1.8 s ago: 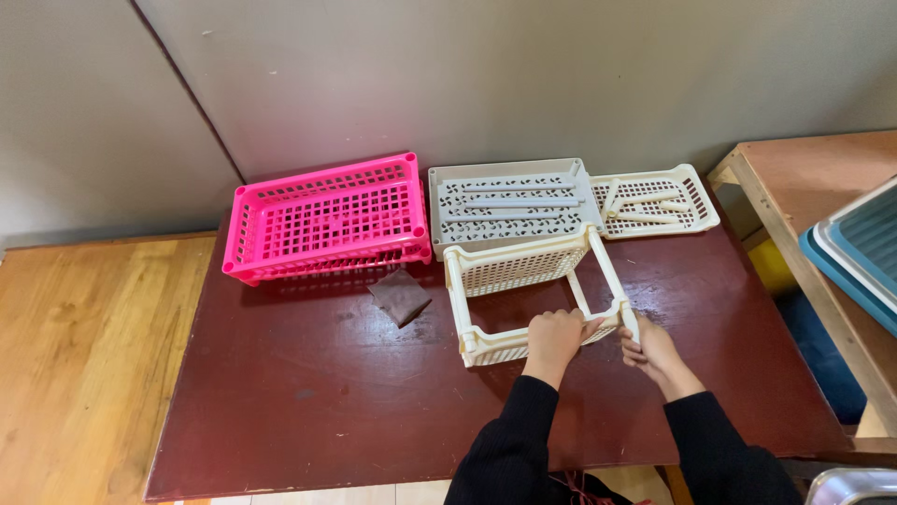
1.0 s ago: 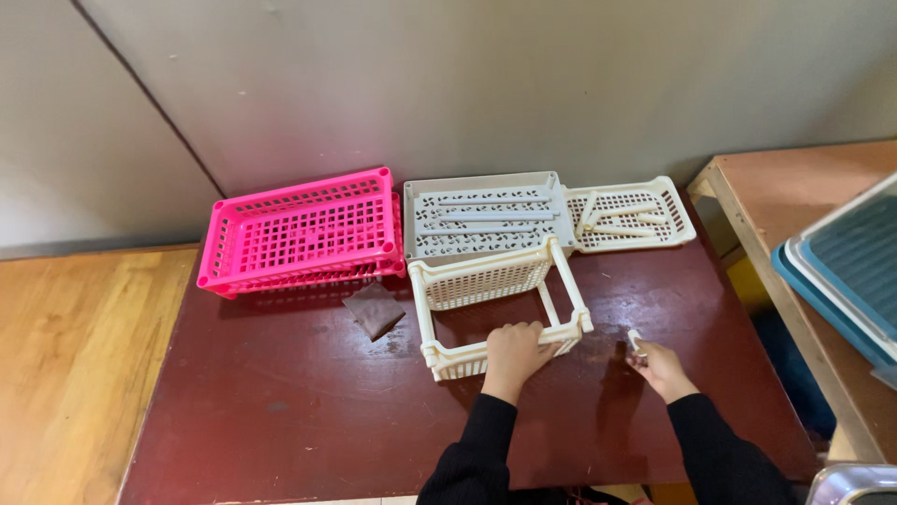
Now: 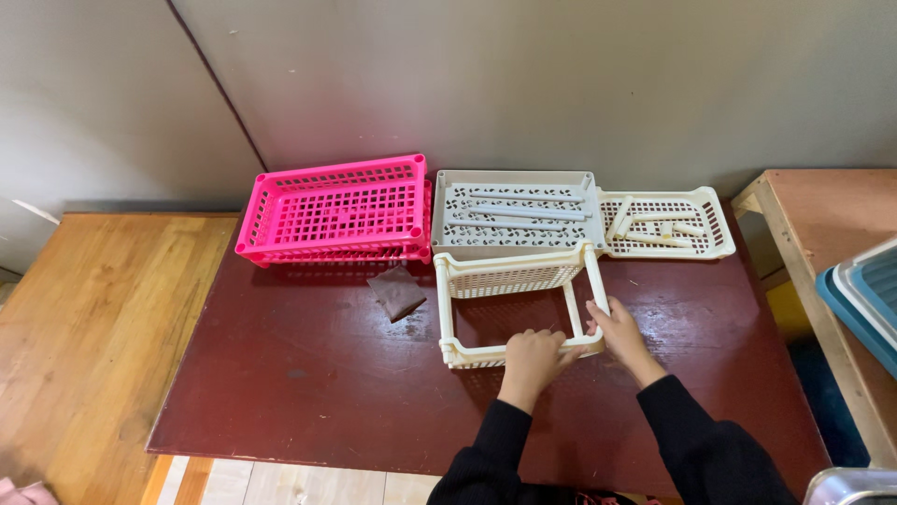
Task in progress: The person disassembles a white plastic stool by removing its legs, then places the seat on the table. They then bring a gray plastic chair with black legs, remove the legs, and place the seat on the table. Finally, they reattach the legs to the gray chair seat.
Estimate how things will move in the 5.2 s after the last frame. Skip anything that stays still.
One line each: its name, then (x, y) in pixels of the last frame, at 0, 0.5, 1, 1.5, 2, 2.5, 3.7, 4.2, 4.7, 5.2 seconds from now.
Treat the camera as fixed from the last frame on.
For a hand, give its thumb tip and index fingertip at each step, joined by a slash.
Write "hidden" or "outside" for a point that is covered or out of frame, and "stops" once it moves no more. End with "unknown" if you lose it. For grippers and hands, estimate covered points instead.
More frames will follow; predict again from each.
white lattice upper tray: (512, 272) (561, 285) (565, 313) (558, 306) (549, 298) (551, 295) (555, 276) (615, 289) (611, 290) (619, 293)
white lattice base tray: (521, 351) (546, 351) (548, 370) (541, 366) (545, 368) (546, 363) (544, 345) (600, 374) (587, 371) (599, 372)
white plastic leg tube: (596, 283) (644, 343) (646, 376) (643, 372) (642, 351) (645, 352) (617, 368) (576, 375) (561, 330) (559, 332)
white plastic leg tube: (444, 303) (472, 340) (469, 360) (463, 345) (458, 343) (460, 338) (463, 300) (532, 275) (543, 280) (561, 279)
white plastic leg tube: (572, 309) hidden hidden hidden hidden hidden hidden (693, 367) (676, 381) (679, 370)
left hand: (585, 352)/(556, 350) (563, 324)/(583, 297) (565, 348)/(577, 324) (559, 339)/(579, 315) (598, 339)/(603, 327) (597, 333)/(614, 311) (584, 319)/(616, 312) (565, 308)/(593, 302) (650, 336)/(686, 311) (650, 335)/(671, 330)
right hand: (591, 307)/(590, 307) (620, 355)/(623, 354) (634, 354)/(628, 367) (630, 354)/(626, 354) (632, 341)/(634, 341) (623, 339)/(622, 348) (667, 337)/(654, 325) (681, 346)/(679, 356) (659, 356)/(662, 366) (663, 351)/(658, 363)

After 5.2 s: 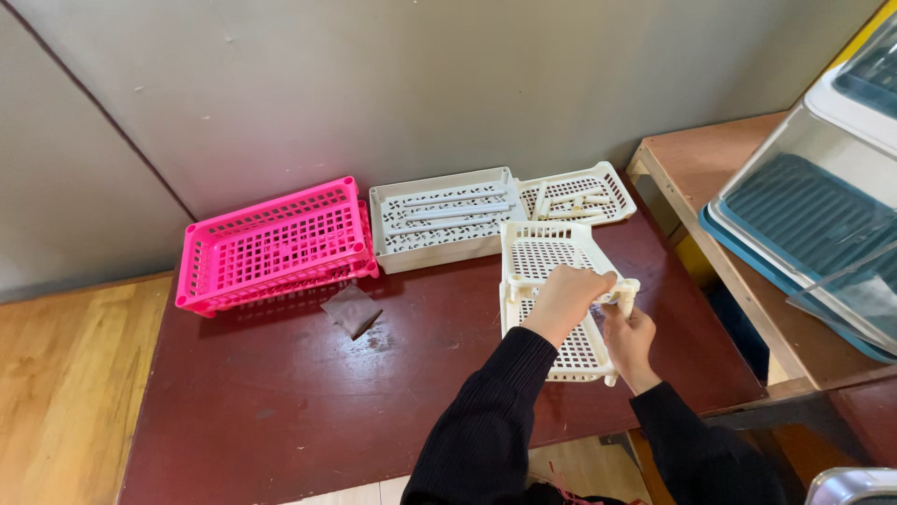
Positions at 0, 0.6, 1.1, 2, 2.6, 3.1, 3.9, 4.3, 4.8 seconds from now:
white lattice upper tray: (558, 261) (563, 257) (562, 252) (519, 285) (510, 301) (499, 283) (499, 252) (508, 246) (518, 235)
white lattice base tray: (556, 335) (571, 331) (569, 332) (519, 326) (506, 335) (504, 347) (493, 319) (497, 311) (510, 303)
white plastic leg tube: (514, 309) (535, 307) hidden hidden hidden hidden hidden hidden hidden
white plastic leg tube: (622, 317) (639, 302) (639, 335) (493, 374) (453, 356) (419, 341) (408, 310) (414, 293) (425, 295)
white plastic leg tube: hidden hidden hidden (594, 282) (589, 331) (582, 321) (581, 318) (589, 310) (606, 303)
left hand: (590, 289)/(605, 280) (613, 279)/(617, 275) (598, 272)/(610, 262) (467, 337)/(478, 333) (514, 330)/(508, 281) (544, 311)/(545, 305) (545, 289)/(555, 270) (553, 284)/(565, 264) (569, 273)/(581, 249)
right hand: (605, 304)/(604, 316) (620, 296)/(620, 304) (625, 316)/(632, 332) (584, 297)/(588, 273) (574, 330)/(568, 326) (564, 314)/(565, 317) (563, 316)/(562, 309) (579, 293)/(573, 297) (589, 289)/(585, 288)

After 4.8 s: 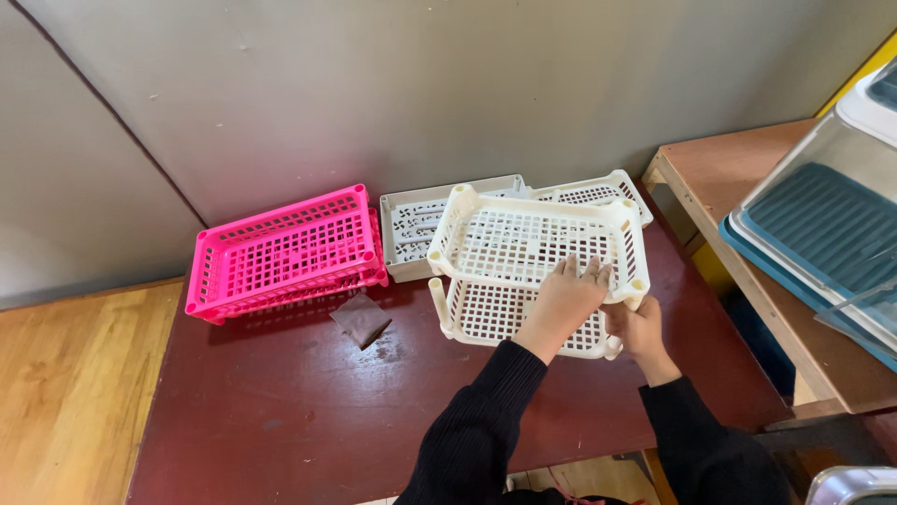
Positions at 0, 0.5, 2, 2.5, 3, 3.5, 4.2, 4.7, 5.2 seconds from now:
white lattice upper tray: (537, 245) (550, 252) (544, 249) (560, 241) (530, 253) (527, 197) (538, 205) (597, 248) (606, 275)
white lattice base tray: (527, 314) (545, 317) (552, 316) (573, 314) (552, 332) (545, 348) (566, 339) (592, 346) (640, 384)
white plastic leg tube: hidden hidden hidden hidden hidden hidden hidden (541, 273) (560, 365)
white plastic leg tube: hidden hidden hidden (635, 281) (605, 293) (619, 300) (657, 318) (685, 310) (691, 309)
white plastic leg tube: (440, 304) (461, 317) (459, 284) (457, 289) (455, 293) (454, 296) (483, 303) hidden hidden
white plastic leg tube: (626, 316) (647, 301) (600, 337) (529, 332) (533, 355) (537, 380) (612, 397) (672, 395) (752, 391)
left hand: (590, 286)/(603, 261) (600, 286)/(614, 264) (580, 285)/(601, 273) (520, 255)/(541, 211) (568, 283)/(580, 262) (563, 258)/(575, 235) (542, 268)/(547, 255) (557, 258)/(559, 251) (550, 279)/(551, 278)
right hand: (610, 302)/(605, 300) (632, 285)/(630, 288) (632, 282)/(651, 259) (618, 281)/(618, 278) (589, 286)/(599, 285) (598, 298)/(601, 301) (641, 308)/(643, 320) (676, 302)/(671, 300) (683, 304)/(679, 305)

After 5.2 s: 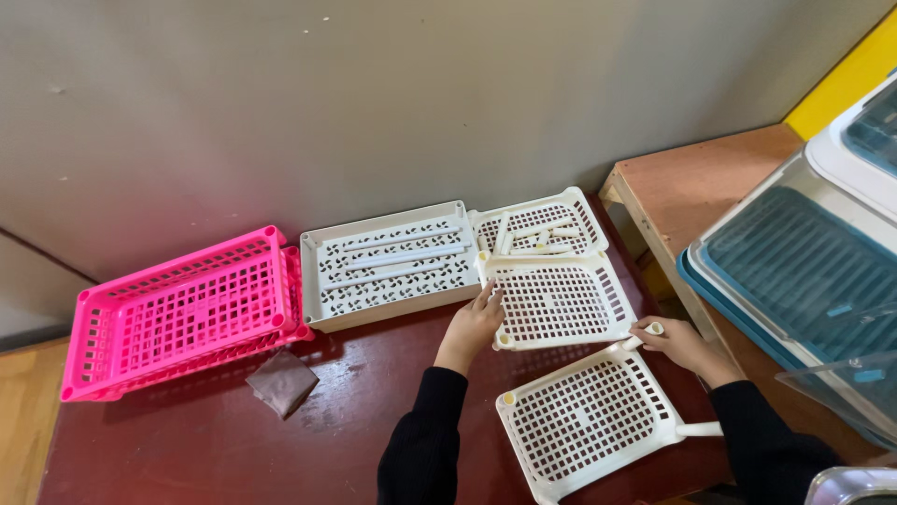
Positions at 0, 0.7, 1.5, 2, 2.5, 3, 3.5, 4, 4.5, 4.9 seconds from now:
white lattice upper tray: (554, 300) (552, 312) (591, 323) (568, 307) (564, 305) (567, 298) stops
white lattice base tray: (589, 419) (584, 429) (593, 435) (592, 436) (561, 435) (507, 407) (466, 419) (453, 421) stops
white plastic leg tube: (507, 400) (502, 390) (512, 388) (511, 390) (477, 398) (436, 351) (392, 365) (398, 346) stops
white plastic leg tube: (642, 337) (653, 355) (675, 370) (674, 370) (633, 360) (591, 352) (546, 363) (552, 376) (551, 388) (554, 369)
white plastic leg tube: hidden hidden (531, 503) (529, 504) outside (433, 449) (390, 468) (364, 442) (370, 443) (364, 447)
white plastic leg tube: (701, 429) (699, 461) (714, 484) (712, 484) (676, 469) (603, 459) (562, 470) (534, 490) (535, 500) (540, 486)
left hand: (492, 312)/(494, 310) (488, 335)/(499, 329) (523, 335)/(531, 328) (499, 330)/(512, 311) (490, 321)/(505, 298) (548, 399)/(545, 361) (503, 433)/(478, 372) (486, 434)/(470, 372) stops
right hand: (633, 332)/(630, 330) (647, 363)/(646, 354) (669, 376)/(667, 369) (664, 374)/(665, 361) (620, 363)/(629, 357) (577, 353)/(588, 352) (533, 357)/(533, 358) (531, 368)/(546, 391) (539, 363)/(535, 388) (530, 365)/(549, 383)

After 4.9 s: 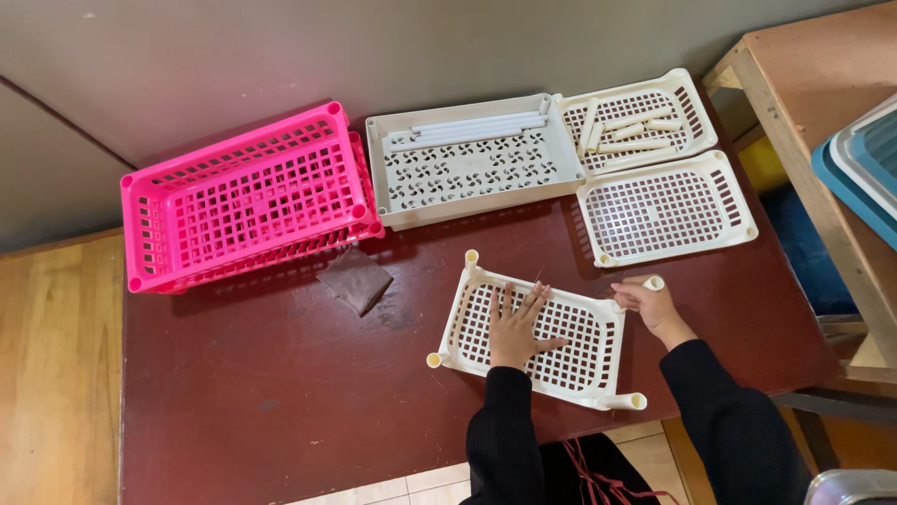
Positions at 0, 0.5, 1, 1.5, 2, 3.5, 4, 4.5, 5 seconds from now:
white lattice base tray: (533, 337) (529, 338) (528, 337) (530, 339) (531, 339) (539, 327) (532, 347) (535, 343) (515, 341)
white plastic leg tube: (471, 264) (461, 267) (458, 270) (459, 272) (459, 272) (460, 270) (453, 297) (451, 287) (430, 294)
white plastic leg tube: (645, 288) (646, 291) (645, 290) (634, 293) (645, 285) (667, 253) (645, 143) (617, 129) (617, 129)
white plastic leg tube: (436, 361) (437, 368) (436, 370) (439, 374) (437, 374) (451, 371) (447, 401) (447, 393) (429, 395)
white plastic leg tube: (625, 401) (623, 407) (622, 406) (625, 410) (628, 404) (632, 381) (631, 406) (632, 401) (607, 387)
left hand: (567, 350)/(547, 288) (564, 346)/(541, 287) (564, 345)/(541, 285) (565, 345)/(540, 286) (565, 345)/(540, 286) (614, 269)/(598, 243) (597, 241)/(593, 234) (577, 316)/(569, 282) (555, 315)/(541, 285)
right hand: (617, 283)/(638, 302) (615, 280)/(629, 304) (628, 271)/(623, 293) (605, 289)/(619, 308) (630, 264)/(640, 288) (672, 254)/(672, 252) (669, 174)/(675, 177) (654, 233)/(646, 225) (626, 309)/(609, 314)

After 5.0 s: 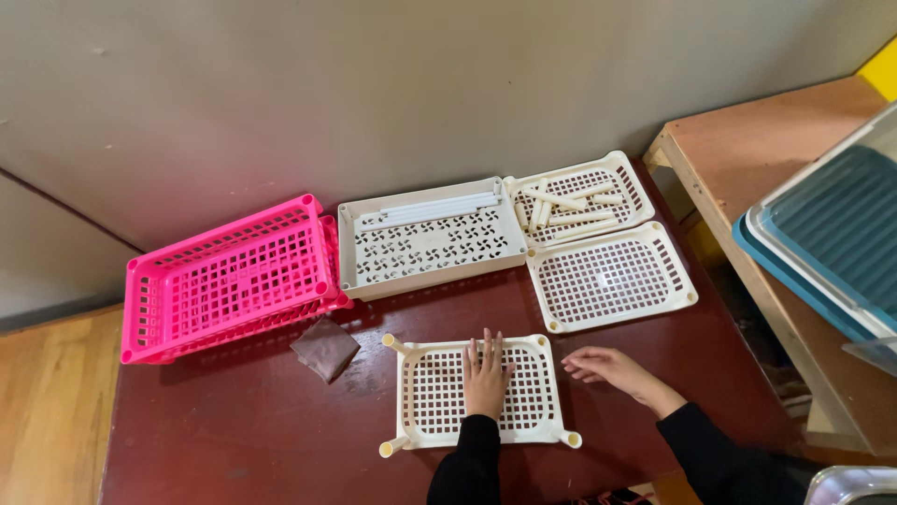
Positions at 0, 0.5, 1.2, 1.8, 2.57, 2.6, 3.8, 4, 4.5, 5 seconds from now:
white plastic leg tube: (392, 446) (394, 441) (400, 434) (400, 434) (398, 436) (397, 436) (398, 438) (396, 443) (402, 444) (421, 458)
white plastic leg tube: (566, 436) (559, 437) (571, 436) (569, 420) (575, 432) (576, 433) (599, 361) (612, 333) (586, 222) (593, 206)
left hand: (516, 365)/(501, 336) (522, 384)/(495, 349) (540, 429)/(520, 357) (538, 426)/(521, 357) (538, 424)/(517, 354) (538, 424)/(517, 354) (538, 413)/(508, 343) (538, 410)/(505, 342) (541, 410)/(508, 343) (558, 416)/(525, 350)
right hand: (577, 357)/(565, 362) (551, 440)/(550, 433) (563, 414)/(557, 435) (545, 414)/(557, 436) (564, 407)/(552, 424) (567, 405)/(554, 423) (606, 362)/(603, 364) (619, 333)/(614, 333) (615, 221)/(604, 229) (596, 276)/(589, 274)

